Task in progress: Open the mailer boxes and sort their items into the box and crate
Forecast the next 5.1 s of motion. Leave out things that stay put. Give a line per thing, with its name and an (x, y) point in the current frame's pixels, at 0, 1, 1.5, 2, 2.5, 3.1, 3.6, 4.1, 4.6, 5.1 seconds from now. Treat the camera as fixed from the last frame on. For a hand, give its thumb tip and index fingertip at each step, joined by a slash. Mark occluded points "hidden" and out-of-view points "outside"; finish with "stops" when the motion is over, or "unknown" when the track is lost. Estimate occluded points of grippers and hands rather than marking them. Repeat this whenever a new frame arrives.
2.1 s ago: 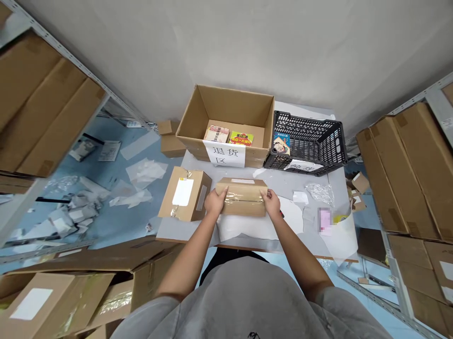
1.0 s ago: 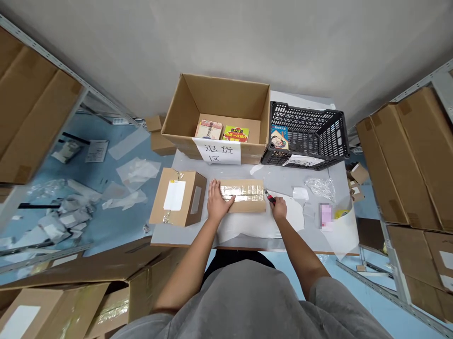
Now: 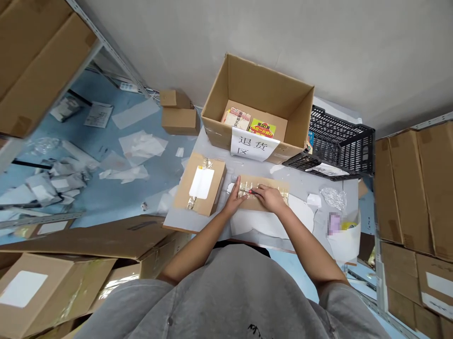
red and black utility knife: (254, 192) (287, 198) (308, 207) (295, 199) (284, 214) (279, 215) (280, 209) (278, 209) (276, 210) (280, 205)
left hand: (248, 194)/(240, 176) (248, 191)/(240, 174) (246, 192)/(240, 173) (280, 196)/(284, 181) (279, 194)/(281, 183) (280, 194)/(281, 183) stops
right hand: (255, 195)/(250, 191) (288, 202)/(281, 198) (305, 210)/(303, 204) (281, 199)/(288, 198) (286, 204)/(282, 207) stops

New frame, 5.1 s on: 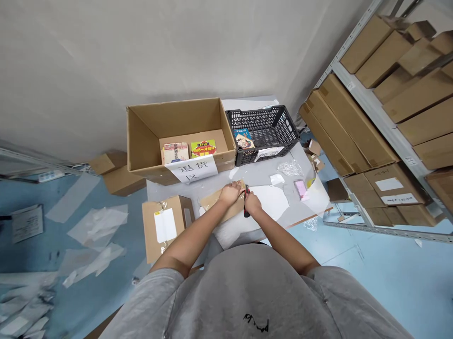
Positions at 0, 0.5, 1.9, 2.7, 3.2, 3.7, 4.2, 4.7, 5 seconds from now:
long taped cardboard mailer box: (223, 202) (228, 202) (229, 204) (229, 201) (229, 202) (228, 198) (231, 210) (228, 210) (223, 210)
red and black utility knife: (246, 202) (260, 196) (261, 199) (267, 197) (256, 186) (232, 183) (238, 191) (239, 181) (242, 184)
left hand: (243, 190)/(240, 183) (246, 195)/(242, 182) (253, 196)/(247, 196) (247, 196)/(242, 192) (224, 210)/(207, 205) (222, 202)/(205, 199) (222, 196)/(202, 196) (226, 193)/(213, 183) (230, 194)/(217, 184)
right hand: (248, 195)/(248, 197) (256, 190)/(254, 193) (260, 197)/(256, 193) (266, 197)/(263, 193) (253, 191)/(254, 181) (231, 188)/(231, 183) (238, 197)/(237, 193) (232, 190)/(237, 183) (235, 193)/(239, 187)

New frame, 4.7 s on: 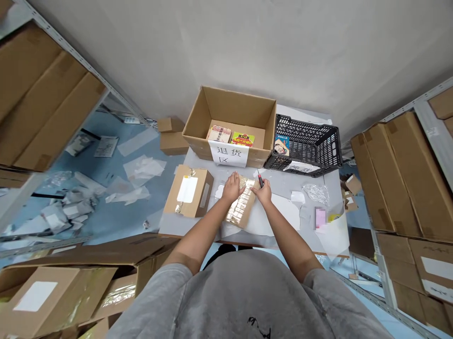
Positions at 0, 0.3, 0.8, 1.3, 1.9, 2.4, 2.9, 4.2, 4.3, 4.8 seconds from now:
red and black utility knife: (260, 181) (262, 185) (263, 186) (257, 193) (267, 184) (263, 188) (267, 205) (272, 200) stops
left hand: (244, 186)/(238, 173) (247, 189)/(240, 175) (246, 187)/(241, 177) (248, 188)/(243, 179) (252, 194)/(250, 181) (257, 200)/(255, 192) (260, 199)/(256, 196) (243, 198)/(240, 191) (239, 198)/(237, 188) (238, 199)/(235, 186)
right hand: (251, 186)/(258, 182) (253, 190)/(258, 187) (259, 190)/(259, 189) (253, 192)/(253, 194) (260, 188)/(264, 189) (254, 190)/(259, 189) (264, 201)/(263, 198) (272, 207)/(274, 199) (271, 207)/(273, 199) (270, 203)/(270, 196)

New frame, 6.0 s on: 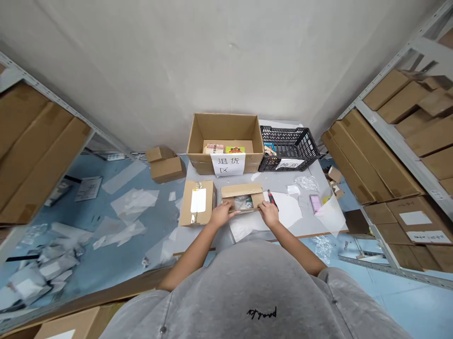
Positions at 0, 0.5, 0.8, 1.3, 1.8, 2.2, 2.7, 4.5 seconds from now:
left hand: (237, 208)/(234, 206) (231, 208)/(233, 197) (231, 206)/(231, 188) (236, 203)/(229, 183) (237, 202)/(229, 184) (219, 200)/(215, 184) (226, 205)/(218, 193) (242, 198)/(241, 193)
right hand: (260, 208)/(257, 206) (254, 207)/(252, 198) (253, 204)/(253, 187) (263, 193)/(261, 184) (268, 194)/(264, 187) (255, 215)/(260, 193) (265, 210)/(265, 192) (252, 191)/(245, 179)

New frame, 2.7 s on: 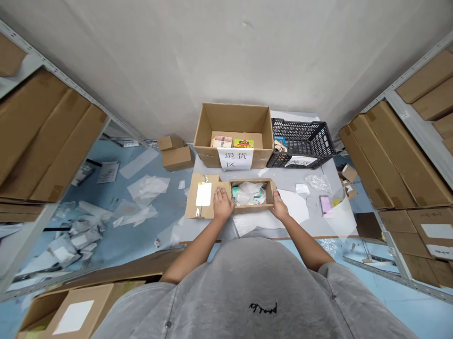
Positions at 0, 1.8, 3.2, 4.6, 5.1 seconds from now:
green and pink product carton: (248, 194) hidden (254, 182) (270, 180) (287, 174)
left hand: (231, 200)/(223, 188) (248, 194)/(247, 188) (252, 187)/(248, 179) (254, 169)/(250, 160) (257, 170)/(251, 162)
right hand: (270, 208)/(272, 189) (258, 188)/(252, 176) (267, 196)/(261, 195) (266, 179)/(260, 172) (265, 182)/(265, 170)

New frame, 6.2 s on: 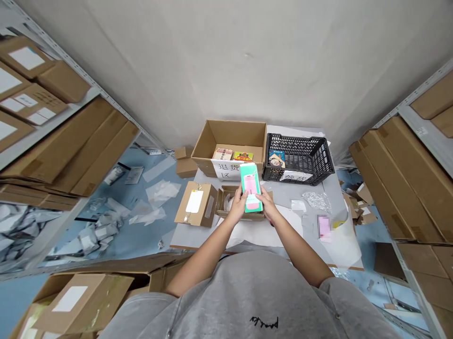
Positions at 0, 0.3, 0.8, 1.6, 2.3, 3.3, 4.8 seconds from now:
green and pink product carton: (251, 188) (246, 189) (240, 190) (241, 196) (247, 196) (258, 200) (248, 192)
left hand: (247, 189)/(245, 180) (243, 192)/(238, 178) (236, 196)/(232, 179) (236, 201)/(235, 184) (238, 185)/(239, 172) (241, 190)/(246, 186) (240, 197)/(242, 192)
right hand: (254, 191)/(251, 181) (247, 194)/(247, 182) (241, 167)/(241, 166) (240, 173)/(244, 175) (242, 186)/(243, 175) (246, 189)/(244, 183) (254, 198)/(248, 185)

